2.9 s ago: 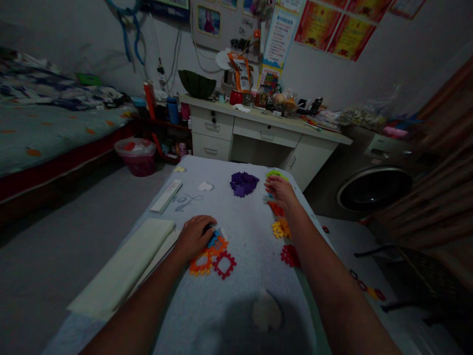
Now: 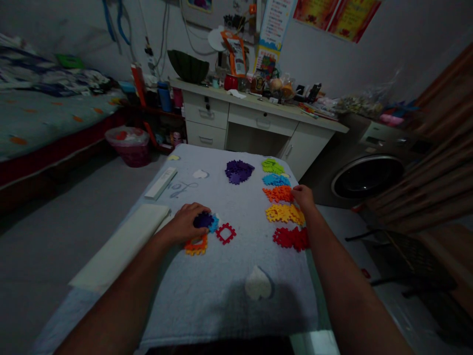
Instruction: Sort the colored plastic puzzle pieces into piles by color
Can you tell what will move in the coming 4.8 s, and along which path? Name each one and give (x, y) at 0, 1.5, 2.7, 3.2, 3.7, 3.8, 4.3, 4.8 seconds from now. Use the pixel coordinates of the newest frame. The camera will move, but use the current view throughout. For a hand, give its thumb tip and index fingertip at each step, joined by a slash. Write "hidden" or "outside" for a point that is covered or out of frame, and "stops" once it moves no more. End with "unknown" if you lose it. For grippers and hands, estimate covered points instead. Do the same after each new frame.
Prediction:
red square frame piece: (226, 234) (296, 232) (282, 240) stops
purple puzzle piece: (203, 220) (205, 217) (205, 217) (212, 209) (238, 171) (237, 170) hidden hidden
left hand: (206, 230)/(210, 215) (211, 225)/(211, 213) (200, 209)/(206, 205) stops
right hand: (293, 193)/(293, 192) (299, 230)/(293, 228) (217, 229)/(209, 218) (219, 213)/(215, 211) (239, 173)/(245, 169) (242, 171)/(247, 167) unknown

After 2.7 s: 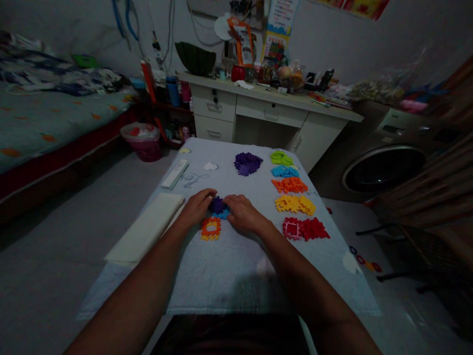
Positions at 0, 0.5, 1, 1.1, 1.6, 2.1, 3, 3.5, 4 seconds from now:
purple puzzle piece: (217, 205) (223, 198) (247, 162) (246, 162) hidden hidden hidden hidden hidden
blue puzzle piece: (221, 214) (221, 214) (221, 214) (221, 214) (221, 214) (223, 211) (273, 171) hidden hidden
right hand: (229, 216)/(220, 206) (230, 202)/(226, 200) (249, 164)/(254, 160) (251, 162)/(256, 159) unknown

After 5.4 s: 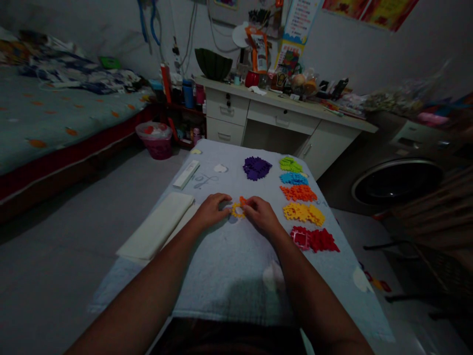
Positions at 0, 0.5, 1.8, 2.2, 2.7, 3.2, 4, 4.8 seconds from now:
orange square frame piece: (242, 203) (258, 197) (305, 187) (303, 188) hidden hidden hidden hidden
yellow square frame piece: (237, 211) (239, 210) (239, 210) (239, 210) (238, 211) (244, 204) (306, 206) hidden
right hand: (244, 206)/(246, 208) (256, 200)/(259, 198) (308, 193)/(302, 185) (312, 193)/(304, 184) (241, 221)/(238, 205) (248, 206)/(244, 207) (310, 204)/(307, 205) (268, 216)/(266, 210)

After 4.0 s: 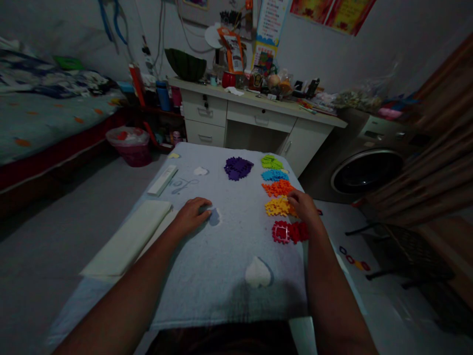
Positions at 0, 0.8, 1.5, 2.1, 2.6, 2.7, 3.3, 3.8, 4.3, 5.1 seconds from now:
pile of red puzzle pieces: (296, 232) (296, 232) (296, 232) (296, 232) (296, 232) (296, 232) (289, 231) (268, 225) (229, 194) (223, 179)
left hand: (210, 212)/(211, 207) (210, 212)/(212, 207) (210, 212)/(213, 208) (211, 213)/(216, 209) (216, 222)/(222, 215) (225, 230)/(232, 221) (285, 252)/(283, 227) (268, 235)/(269, 218) (225, 199)/(220, 185) (268, 223)/(268, 201)
right hand: (289, 199)/(287, 200) (249, 214)/(247, 209) (232, 222)/(232, 214) (232, 222)/(232, 215) (288, 210)/(285, 210) (302, 214)/(300, 215) (286, 225)/(288, 222) (266, 214)/(263, 217) unknown

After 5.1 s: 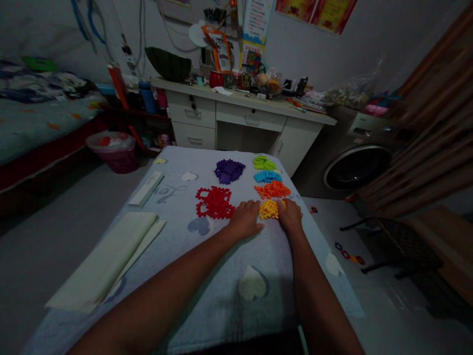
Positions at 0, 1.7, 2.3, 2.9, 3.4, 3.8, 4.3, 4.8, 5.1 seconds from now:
pile of yellow puzzle pieces: (269, 209) (227, 205) (220, 212) (202, 238) stops
pile of orange puzzle pieces: (272, 190) (266, 193) (236, 197) (216, 206) stops
pile of blue puzzle pieces: (268, 177) (268, 177) (268, 177) (268, 177) (260, 177) (243, 184) (236, 191) (236, 192) (225, 192)
left hand: (261, 227)/(261, 204) (207, 196)/(205, 189) (213, 204)/(211, 190) (220, 206)/(217, 191) (210, 200)/(207, 196) (201, 194)/(199, 190) (211, 197)/(206, 192) (210, 198)/(207, 192) (205, 191)/(199, 184)
right hand: (280, 201)/(281, 201) (270, 183)/(275, 184) (232, 189)/(233, 182) (251, 175)/(252, 172) (256, 179)/(263, 172) (243, 191)/(242, 182) (251, 175)/(253, 171) (242, 183)/(243, 175) (224, 193)/(230, 181)

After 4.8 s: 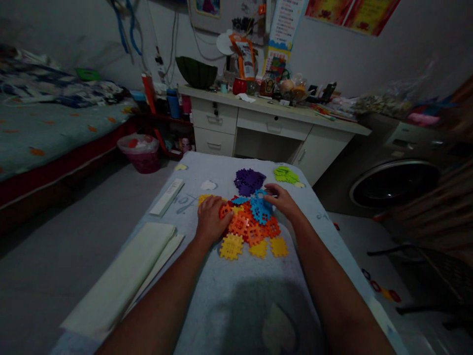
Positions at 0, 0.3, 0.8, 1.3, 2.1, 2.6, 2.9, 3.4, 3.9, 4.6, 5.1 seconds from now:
pile of blue puzzle pieces: (258, 207) (247, 207) (247, 226) stops
pile of purple puzzle pieces: (249, 181) (249, 181) (249, 181) (247, 182) (232, 195) (232, 193) (239, 199) (241, 194) stops
pile of green puzzle pieces: (286, 176) (286, 176) (286, 176) (286, 176) (286, 176) (286, 176) (286, 176) (281, 171) (279, 175) (255, 204) (255, 204)
left hand: (230, 212)/(227, 204) (226, 205)/(220, 196) (222, 203)/(220, 195) (228, 208)/(225, 199) (216, 199)/(214, 190) (226, 204)/(220, 193) (222, 201)/(222, 194) (228, 206)/(225, 199) stops
right hand: (265, 197)/(265, 187) (245, 208)/(251, 193) (239, 179)/(238, 181) (241, 176)/(249, 172) (240, 183)/(235, 184) (240, 194)/(236, 184) (250, 208)/(241, 205) (274, 174)/(287, 163) (278, 180)/(281, 170) (265, 197)/(260, 188) (280, 181)/(283, 178)

